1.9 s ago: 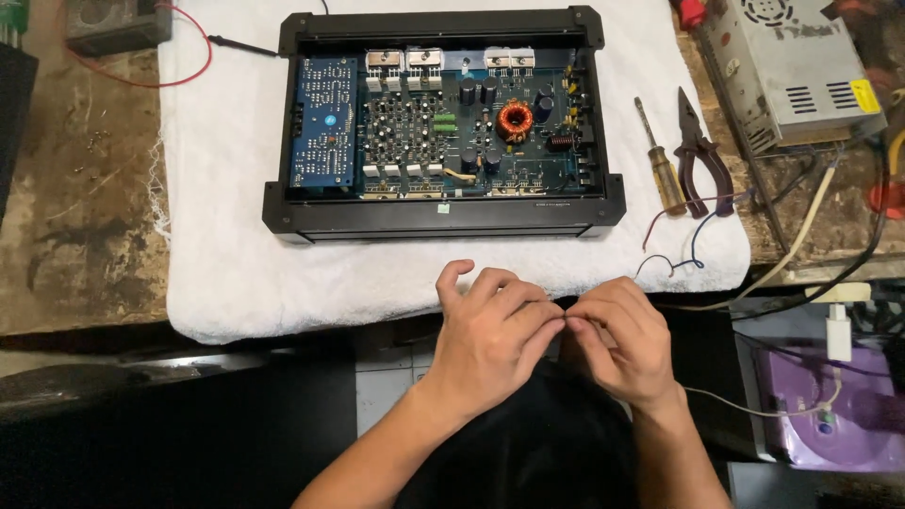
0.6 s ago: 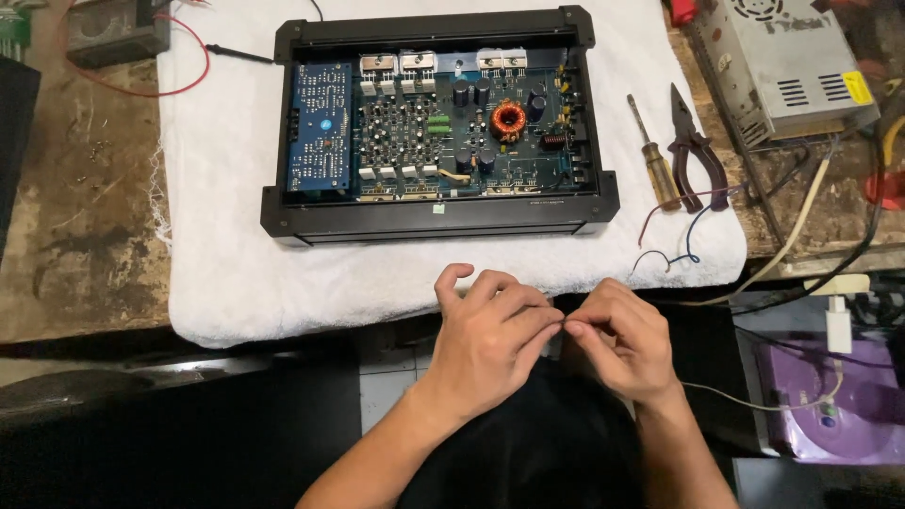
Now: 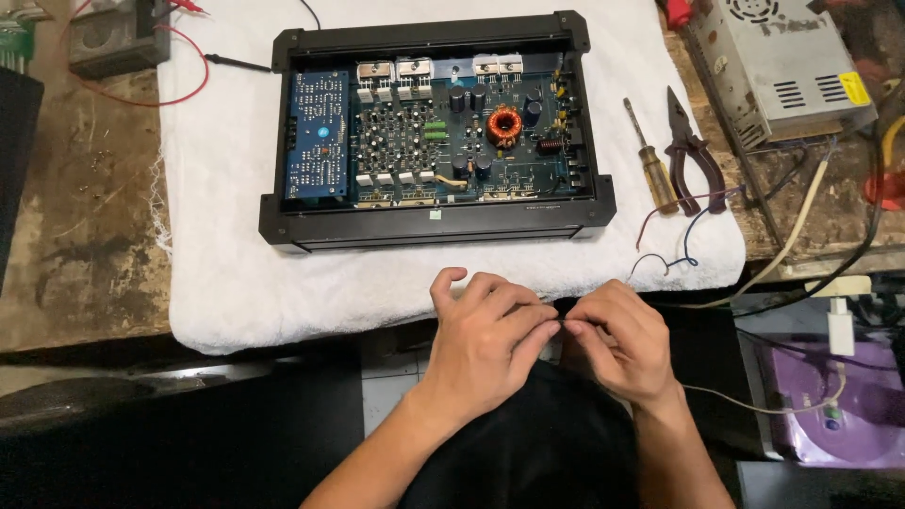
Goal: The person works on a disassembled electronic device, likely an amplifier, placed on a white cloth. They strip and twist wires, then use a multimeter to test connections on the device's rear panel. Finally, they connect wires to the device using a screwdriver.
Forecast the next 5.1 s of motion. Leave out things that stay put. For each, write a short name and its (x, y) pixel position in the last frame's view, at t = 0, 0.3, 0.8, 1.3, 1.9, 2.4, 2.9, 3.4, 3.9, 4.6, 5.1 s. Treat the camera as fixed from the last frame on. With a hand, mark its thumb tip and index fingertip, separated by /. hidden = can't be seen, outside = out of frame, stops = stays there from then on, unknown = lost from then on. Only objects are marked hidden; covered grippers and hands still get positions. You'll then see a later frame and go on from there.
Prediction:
thin gray wire: (721, 397) (730, 398) (722, 409) (786, 432) (728, 417) (726, 421) (723, 416) (721, 415) (724, 415) stops
left hand: (553, 320)/(550, 318) (554, 312)/(548, 310) (539, 271)/(542, 267) (564, 298)/(560, 299) (573, 305)/(560, 310) (557, 296)/(553, 301) (557, 297)/(553, 301) (558, 294)/(555, 299) (560, 305)/(556, 306) (563, 317)/(561, 314) (559, 319)/(554, 323)
right hand: (568, 315)/(564, 318) (569, 312)/(566, 297) (566, 294)/(559, 285) (585, 298)/(579, 289) (582, 291)/(574, 290) (576, 301)/(587, 285) (574, 298)/(576, 288) (577, 297)/(575, 294) (582, 312)/(583, 297) (574, 308)/(571, 302) (573, 316)/(572, 311)

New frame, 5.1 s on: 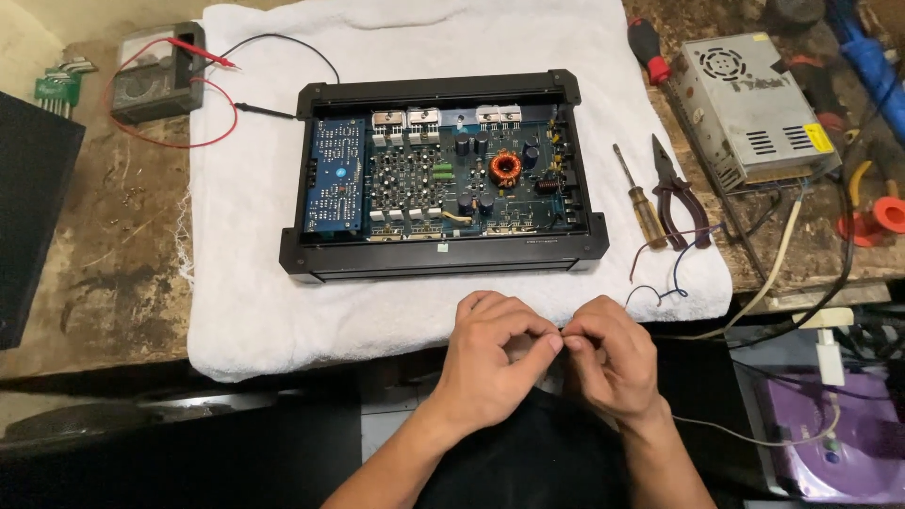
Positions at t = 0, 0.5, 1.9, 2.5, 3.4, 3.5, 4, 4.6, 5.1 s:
black car amplifier: (443, 175) (443, 175) (443, 175) (443, 175) (391, 193) (378, 172) (483, 141) (471, 187) (488, 182)
thin gray wire: (717, 426) (737, 437) (778, 421) (803, 425) (709, 424) (700, 421) (758, 426) (712, 400) (746, 397)
left hand: (558, 340)/(554, 344) (551, 343)/(548, 352) (575, 340)/(568, 355) (607, 345)/(602, 349) (510, 244)/(458, 219) (506, 181)/(427, 188) (638, 19)/(573, 64) (607, 166)/(566, 172) (511, 339)/(492, 299)
right hand: (571, 337)/(570, 333) (563, 349)/(561, 337) (589, 335)/(586, 337) (618, 341)/(615, 340) (793, 382)/(786, 382) (782, 377)/(767, 377) (676, 362)/(665, 361) (655, 405)/(647, 399) (662, 356)/(652, 353)

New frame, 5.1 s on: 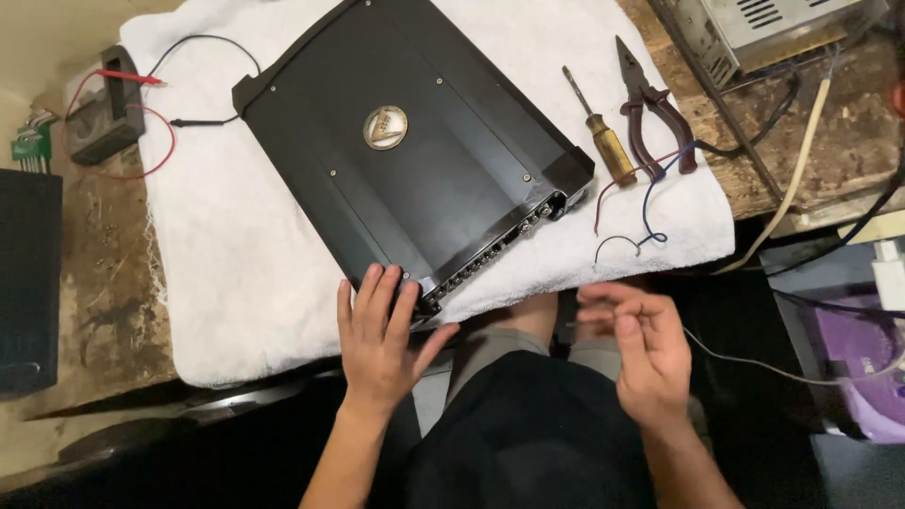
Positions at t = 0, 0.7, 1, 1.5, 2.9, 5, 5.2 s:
black car amplifier: (407, 148) (280, 79) (268, 79) (265, 66) (351, 154) stops
thin gray wire: (728, 358) (546, 203) (553, 226) (551, 263) (638, 404) hidden hidden
red test probe: (131, 78) (131, 78) (131, 78) (131, 78) (131, 78) (37, 44) outside
left hand: (456, 320)/(412, 287) (163, 232)/(12, 168) (134, 213)/outside (118, 184)/outside (367, 383)/(347, 353) (44, 64)/(10, 46) outside
right hand: (625, 318)/(616, 314) (565, 196)/(563, 197) (577, 203)/(575, 202) (577, 232)/(563, 217) (410, 364)/(404, 357) unknown

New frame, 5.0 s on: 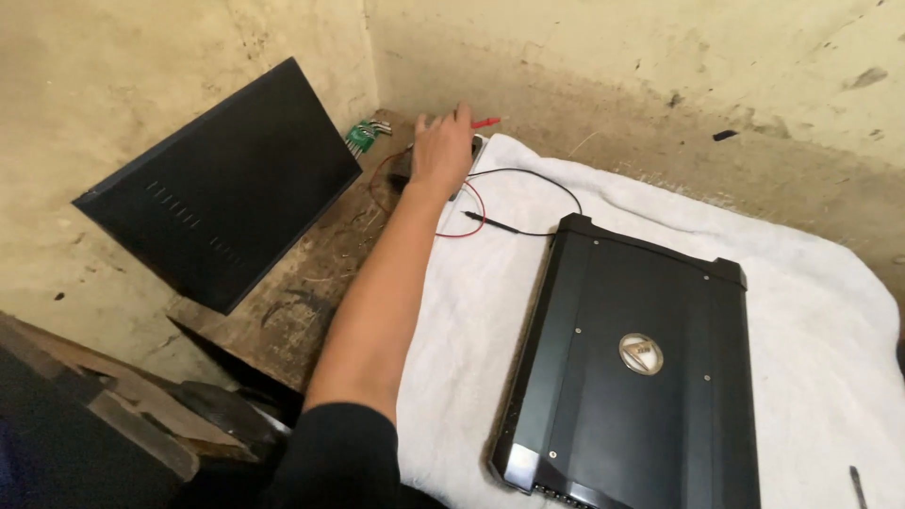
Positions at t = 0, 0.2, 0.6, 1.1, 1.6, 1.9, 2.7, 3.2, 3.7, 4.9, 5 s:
red test probe: (484, 123) (391, 148) (386, 480) (352, 507) outside outside outside outside hidden hidden hidden
black test probe: (491, 222) (491, 222) (488, 214) (531, 366) outside outside outside outside outside stops
left hand: (468, 130)/(462, 108) (395, 180)/(393, 176) (370, 495)/(383, 463) (388, 504)/outside outside outside outside outside outside outside outside

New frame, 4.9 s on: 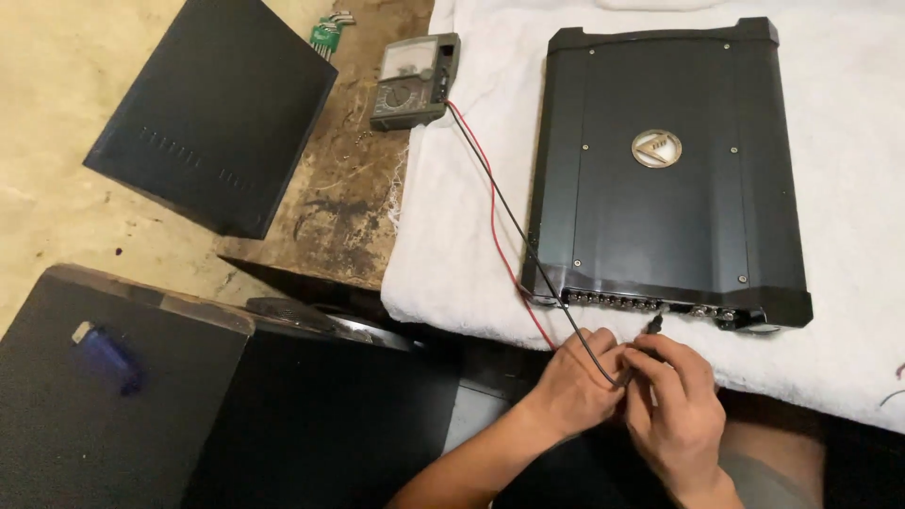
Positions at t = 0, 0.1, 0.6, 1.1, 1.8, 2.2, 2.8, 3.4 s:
black car amplifier: (660, 170) (660, 170) (660, 170) (660, 170) (660, 170) (679, 216) (667, 184) (654, 151)
gray analog multimeter: (414, 82) (414, 82) (414, 82) (419, 73) (465, 83) (601, 185) hidden hidden
red test probe: hidden hidden (614, 392) (403, 71) (417, 62) (573, 163) (624, 327) (653, 323)
black test probe: (652, 328) (653, 326) (688, 335) (579, 365) (721, 395) (798, 296) (750, 298) (711, 300)
left hand: (630, 363)/(626, 367) (632, 364)/(627, 366) (642, 397)/(650, 380) (441, 79)/(387, 51) (473, 109)/(416, 37) (607, 210)/(569, 139) (679, 296)/(659, 278) (666, 305)/(673, 286)
right hand: (643, 366)/(633, 353) (639, 365)/(632, 352) (679, 343)/(682, 329) (573, 370)/(572, 357) (736, 428)/(710, 374) (723, 325)/(778, 288) (819, 323)/(801, 287) (711, 305)/(712, 287)

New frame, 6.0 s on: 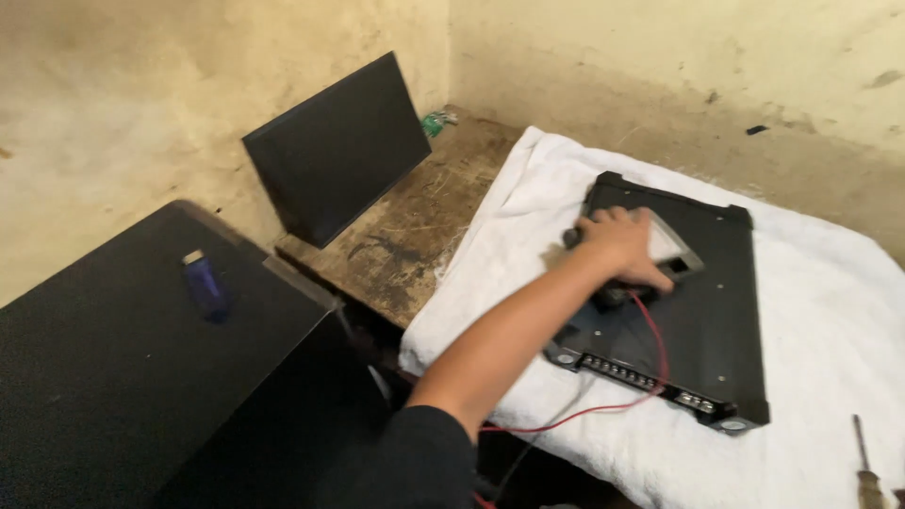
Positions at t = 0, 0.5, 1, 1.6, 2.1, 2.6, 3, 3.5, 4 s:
gray analog multimeter: (639, 257) hidden hidden (571, 204) (571, 204) (571, 204) (571, 204) hidden hidden
dark-handled needle-nose pliers: outside outside outside outside outside (873, 468) (833, 444) outside outside
small yellow-handled screwdriver: (865, 474) (865, 474) (865, 474) (865, 474) (865, 474) (834, 443) (871, 494) outside outside
long screwdriver with red and black handle: hidden outside outside outside outside (866, 421) (903, 426) outside outside

